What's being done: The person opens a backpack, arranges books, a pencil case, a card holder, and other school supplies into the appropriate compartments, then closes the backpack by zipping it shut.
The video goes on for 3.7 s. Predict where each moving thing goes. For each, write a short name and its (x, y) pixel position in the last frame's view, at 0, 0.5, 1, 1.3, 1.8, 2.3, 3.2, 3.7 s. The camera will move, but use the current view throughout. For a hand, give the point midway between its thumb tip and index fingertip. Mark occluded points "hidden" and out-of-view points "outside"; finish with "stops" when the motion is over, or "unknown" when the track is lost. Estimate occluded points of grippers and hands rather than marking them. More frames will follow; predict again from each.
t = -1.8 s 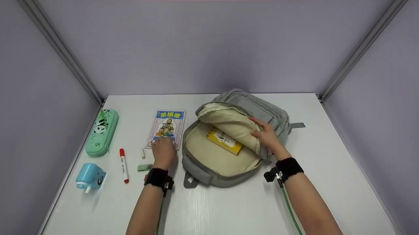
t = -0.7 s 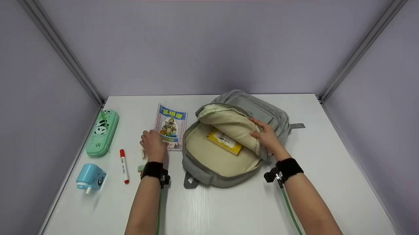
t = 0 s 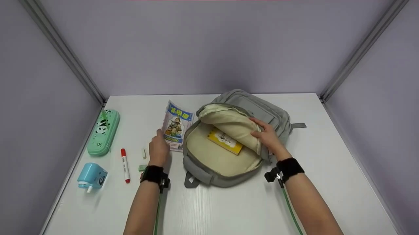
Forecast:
pink illustrated book: (176, 127) (173, 121) (167, 114) (173, 114) (203, 145) (205, 153) (212, 149) (218, 142)
left hand: (161, 137) (159, 131) (153, 125) (154, 126) (177, 138) (183, 145) (193, 144) (199, 139)

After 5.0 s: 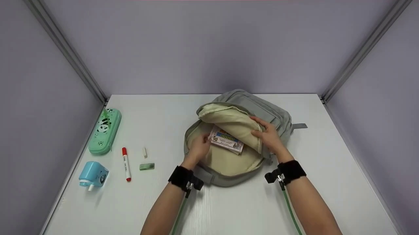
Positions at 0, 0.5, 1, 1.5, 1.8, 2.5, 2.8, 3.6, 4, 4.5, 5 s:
gray backpack: hidden (236, 138) (237, 137) (236, 136) (236, 136) (234, 137) (232, 137) (228, 136) stops

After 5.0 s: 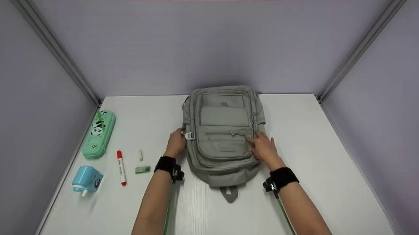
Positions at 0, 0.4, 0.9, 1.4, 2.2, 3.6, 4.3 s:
left hand: (183, 132) (185, 141) (185, 149) (186, 160) (186, 177) (195, 170) (198, 167)
right hand: (247, 143) (247, 143) (247, 143) (247, 143) (248, 143) (199, 174) (199, 173)

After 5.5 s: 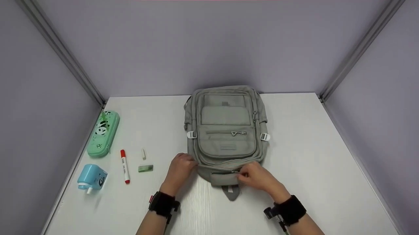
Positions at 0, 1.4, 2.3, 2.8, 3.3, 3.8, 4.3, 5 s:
left hand: (195, 164) (233, 170) (236, 173) (235, 175) (234, 176) (234, 177) (228, 182) (230, 180)
right hand: (240, 179) (249, 170) (255, 174) (268, 164) (271, 152) (271, 142) (272, 136) (270, 130)

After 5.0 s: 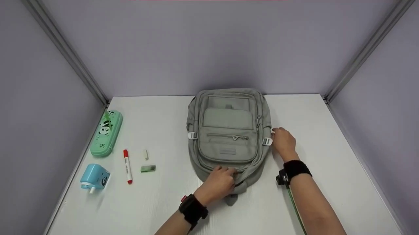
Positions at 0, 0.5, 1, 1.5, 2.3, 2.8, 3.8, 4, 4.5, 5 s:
left hand: (232, 182) (232, 183) (232, 183) (232, 182) (231, 186) (233, 181) (231, 174) stops
right hand: (272, 132) (259, 123) (259, 122) (259, 124) (261, 129) (259, 131) (261, 140) (261, 142) (262, 153) (260, 161)

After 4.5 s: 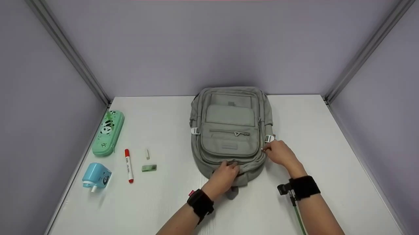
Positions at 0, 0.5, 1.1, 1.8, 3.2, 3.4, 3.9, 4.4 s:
left hand: (234, 172) (234, 172) (234, 174) (235, 175) (239, 167) (236, 167) (222, 165) (204, 160)
right hand: (264, 150) (262, 158) (258, 163) (250, 167) (244, 165) stops

